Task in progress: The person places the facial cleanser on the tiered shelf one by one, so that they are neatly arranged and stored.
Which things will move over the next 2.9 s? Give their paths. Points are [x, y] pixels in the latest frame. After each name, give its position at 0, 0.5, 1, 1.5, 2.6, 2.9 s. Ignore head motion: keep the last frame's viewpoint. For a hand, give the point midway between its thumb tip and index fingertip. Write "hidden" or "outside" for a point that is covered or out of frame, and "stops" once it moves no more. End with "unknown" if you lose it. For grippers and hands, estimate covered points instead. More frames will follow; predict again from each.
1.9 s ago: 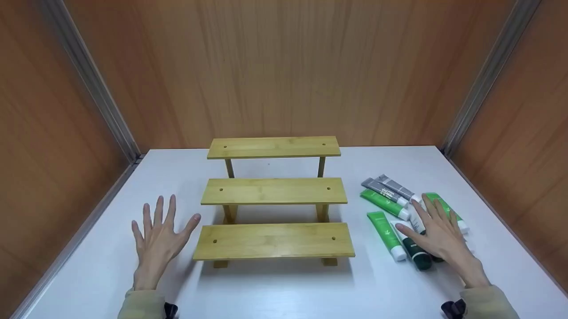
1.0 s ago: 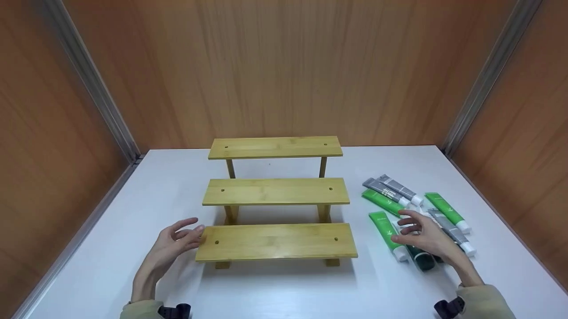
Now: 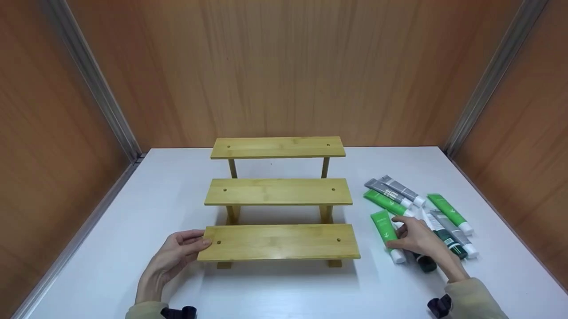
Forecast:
light green tube with white cap: [389, 236] [387, 236] [384, 230] [383, 220] [374, 187] [365, 175]
right hand: [385, 234] [385, 234] [384, 233] [383, 225] [367, 191] [358, 181]

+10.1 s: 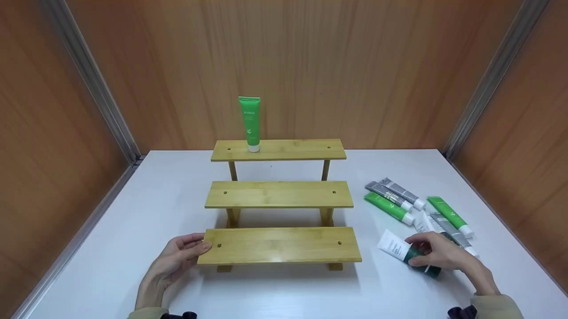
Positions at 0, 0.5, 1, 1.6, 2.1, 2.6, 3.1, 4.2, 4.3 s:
white and dark green tube: [407, 253] [407, 252] [404, 239] [394, 226] [387, 210] [372, 193] [353, 174] [320, 140] [316, 139]
right hand: [403, 254] [402, 254] [398, 240] [388, 224] [381, 208] [364, 192] [346, 174] [315, 141] [312, 139]

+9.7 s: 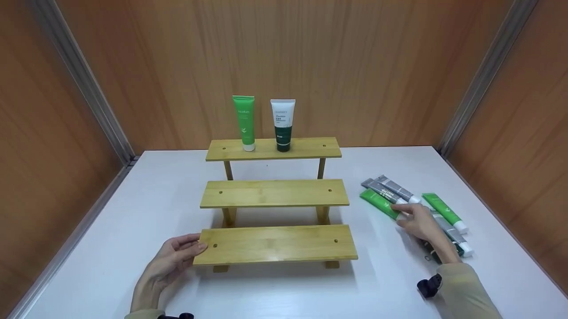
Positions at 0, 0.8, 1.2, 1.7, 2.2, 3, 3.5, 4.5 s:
light green tube with white cap: [382, 206] [383, 209] [380, 209] [379, 208] [379, 208] [378, 202] [375, 192] [368, 164]
right hand: [390, 215] [390, 214] [387, 211] [386, 215] [386, 215] [384, 211] [378, 203] [361, 179]

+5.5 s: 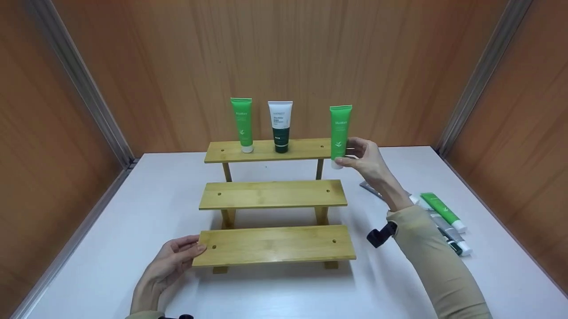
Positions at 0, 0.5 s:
light green tube with white cap: [339, 136] [329, 127]
right hand: [333, 151] [320, 142]

